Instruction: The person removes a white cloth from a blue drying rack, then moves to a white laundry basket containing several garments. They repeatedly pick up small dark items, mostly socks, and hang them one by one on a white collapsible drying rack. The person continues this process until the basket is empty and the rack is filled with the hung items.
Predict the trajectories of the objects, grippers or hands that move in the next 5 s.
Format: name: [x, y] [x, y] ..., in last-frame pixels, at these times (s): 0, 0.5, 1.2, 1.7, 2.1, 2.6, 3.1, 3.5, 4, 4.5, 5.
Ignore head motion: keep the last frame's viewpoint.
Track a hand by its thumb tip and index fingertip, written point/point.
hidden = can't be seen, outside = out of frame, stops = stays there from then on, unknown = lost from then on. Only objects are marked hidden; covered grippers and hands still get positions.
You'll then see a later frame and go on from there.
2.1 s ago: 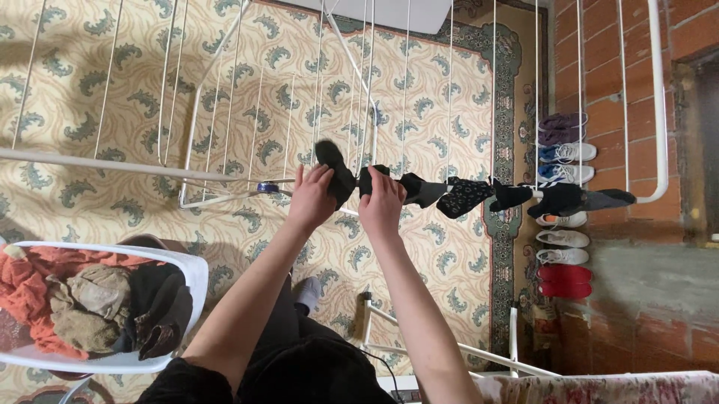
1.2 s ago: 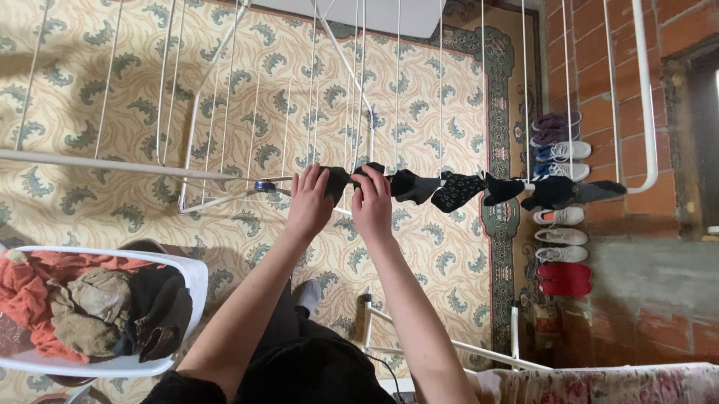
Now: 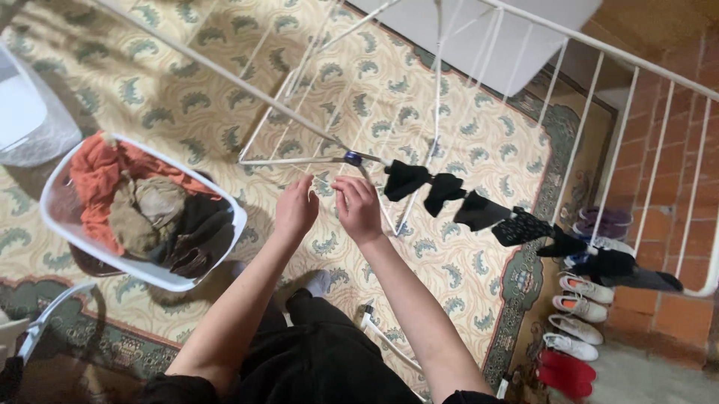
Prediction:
brown sock with leopard cuff: hidden hidden hidden [181, 239] [195, 222] [182, 213] [218, 201] [297, 199] [335, 160] [352, 136] [342, 149]
brown sock with leopard cuff: [200, 254] [200, 254] [200, 254] [200, 254] [220, 235] [212, 227] [268, 224] [325, 213] [366, 180] [373, 160] [369, 162]
left hand: [312, 194]/[311, 177] [223, 229]/[224, 222] [187, 241]/[189, 236] [207, 225]/[201, 210] [195, 228]/[193, 223] [176, 226]/[173, 222] [211, 216]/[205, 206] [284, 197]/[284, 184] [324, 152]/[327, 130] [343, 125]/[354, 95] [349, 121]/[355, 113]
right hand: [336, 189]/[331, 187] [231, 219]/[221, 217] [209, 232]/[210, 225] [214, 228]/[227, 222] [220, 234]/[230, 231] [213, 227]/[221, 222] [278, 227]/[277, 217] [339, 211]/[334, 203] [385, 173]/[384, 159] [389, 127]/[386, 119] [385, 120]/[389, 110]

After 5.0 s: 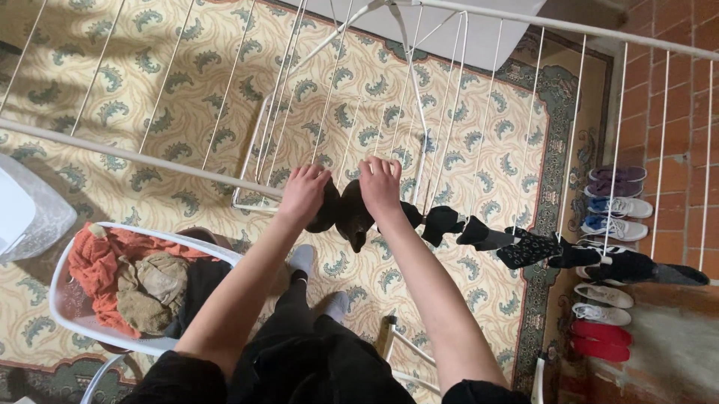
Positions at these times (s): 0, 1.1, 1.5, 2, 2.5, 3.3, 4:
black ankle sock: hidden hidden hidden hidden [209, 288] [209, 288] [195, 286]
left hand: [325, 187]/[329, 177] [334, 224]/[337, 212] [330, 258]/[329, 259] [283, 301]/[283, 304] [237, 335]/[235, 332] [177, 338]/[175, 336] [172, 318]/[170, 313]
right hand: [361, 176]/[363, 167] [354, 223]/[352, 205] [350, 250]/[352, 251] [290, 294]/[293, 295] [227, 326]/[234, 322] [190, 316]/[196, 313] [177, 298]/[201, 288]

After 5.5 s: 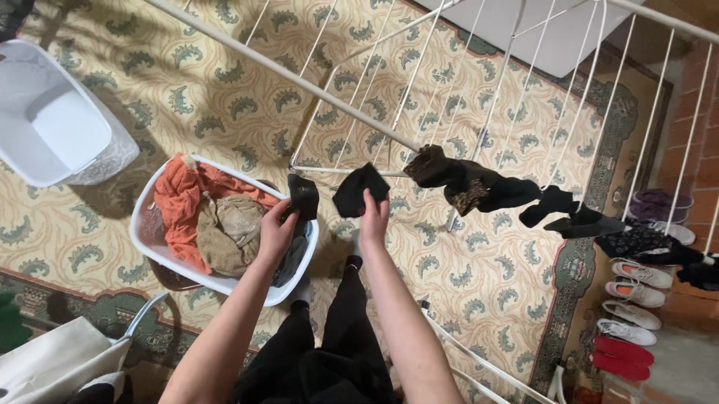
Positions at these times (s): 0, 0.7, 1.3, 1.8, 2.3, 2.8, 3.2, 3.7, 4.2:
black ankle sock: [359, 190] [408, 128] [401, 150] stops
dark grey-green sock: [302, 198] [341, 160] [349, 145] [371, 145] [375, 122] [365, 127] [361, 132] [362, 132] [369, 126]
left hand: [296, 212]/[296, 198] [347, 169]/[344, 155] [356, 155]/[354, 139] [373, 144]/[373, 128] [393, 139]/[380, 128] [376, 126]/[365, 121] [367, 122]/[359, 118] [346, 161]/[340, 154] [314, 185]/[311, 181]
right hand: [365, 187]/[375, 183] [428, 113]/[438, 112] [428, 107]/[429, 92] [394, 106]/[389, 90] [412, 76]/[404, 75] [392, 77]/[390, 87] [385, 96]/[375, 100] [381, 98]/[380, 94] [331, 136]/[334, 132]

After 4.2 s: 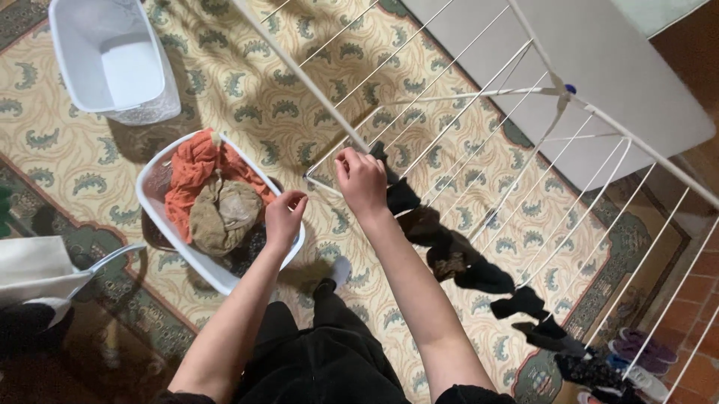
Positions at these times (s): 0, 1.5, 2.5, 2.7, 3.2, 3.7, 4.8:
black sock with white pattern: [252, 245] [252, 245] [246, 244] [239, 241] [263, 218] [300, 179] [354, 126]
left hand: [307, 199]/[306, 195] [223, 246]/[224, 243] [236, 258]/[231, 226] [240, 249]/[237, 229] [253, 242]/[250, 231] [290, 212]/[284, 205] [337, 121]/[331, 112]
right hand: [335, 163]/[339, 161] [258, 239]/[264, 231] [240, 242]/[242, 234] [231, 239]/[233, 230] [266, 202]/[272, 197] [320, 155]/[326, 151] [381, 97]/[372, 106]

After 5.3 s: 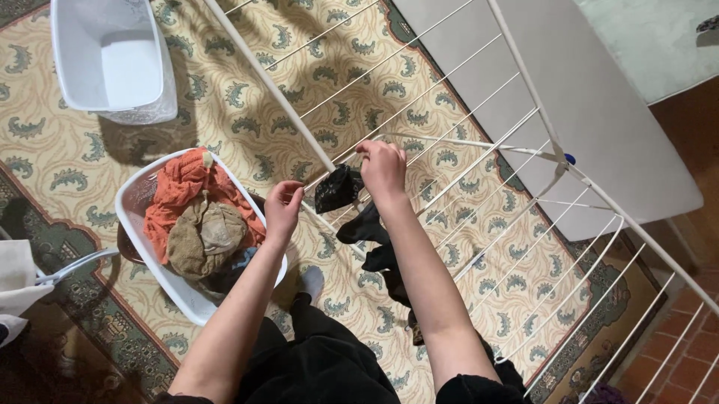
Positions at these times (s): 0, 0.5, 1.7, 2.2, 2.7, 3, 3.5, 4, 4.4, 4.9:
grey sock: hidden hidden [236, 275] [236, 275] [227, 277] [228, 269] [219, 247] [245, 228] [272, 193] [325, 136]
dark olive-black sock: hidden hidden [228, 293] [228, 293] [221, 291] [227, 291] [196, 232] [229, 260] [250, 234] [287, 184]
left hand: [303, 189]/[302, 182] [267, 214]/[268, 209] [207, 272]/[209, 268] [204, 276]/[205, 272] [216, 287]/[214, 265] [222, 281]/[223, 270] [174, 243]/[179, 236] [232, 248]/[239, 216] [262, 205]/[272, 204] [286, 155]/[290, 153]
right hand: [367, 158]/[357, 153] [313, 183]/[312, 179] [247, 277]/[253, 265] [247, 273]/[261, 252] [232, 279]/[236, 267] [219, 287]/[229, 263] [228, 267]/[231, 261] [228, 219]/[233, 207] [277, 158]/[288, 162] [351, 121]/[369, 104]

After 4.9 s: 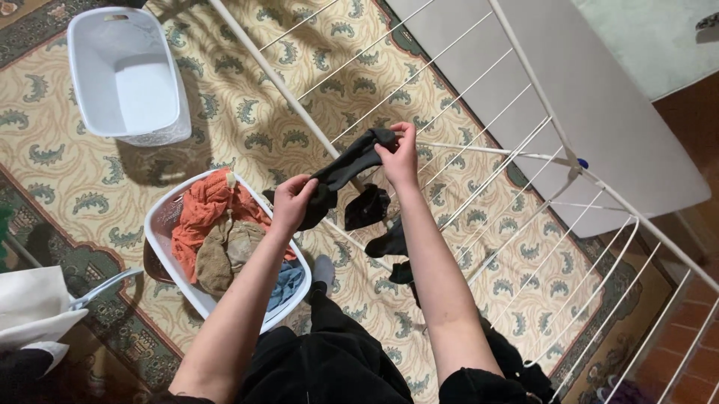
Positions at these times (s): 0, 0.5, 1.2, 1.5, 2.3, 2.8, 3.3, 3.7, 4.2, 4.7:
grey sock: [353, 160] [347, 162] [332, 174] stops
dark olive-black sock: [316, 206] [324, 197] [290, 183] [292, 178] [319, 131] [302, 137] stops
left hand: [316, 180]/[319, 178] [324, 171]/[325, 163] [276, 154]/[272, 153] [292, 152]/[287, 154] [290, 132]/[284, 128] [273, 144]/[272, 131] [268, 183]/[268, 174] [254, 215]/[254, 210] [270, 269]/[269, 263] [261, 315]/[262, 308]
right hand: [376, 145]/[392, 128] [363, 164]/[369, 142] [302, 160]/[310, 142] [291, 144]/[290, 138] [361, 84]/[366, 80] [331, 107]/[314, 107] [300, 134]/[282, 127] [272, 202]/[256, 197] [284, 263]/[276, 261] [272, 293]/[272, 288]

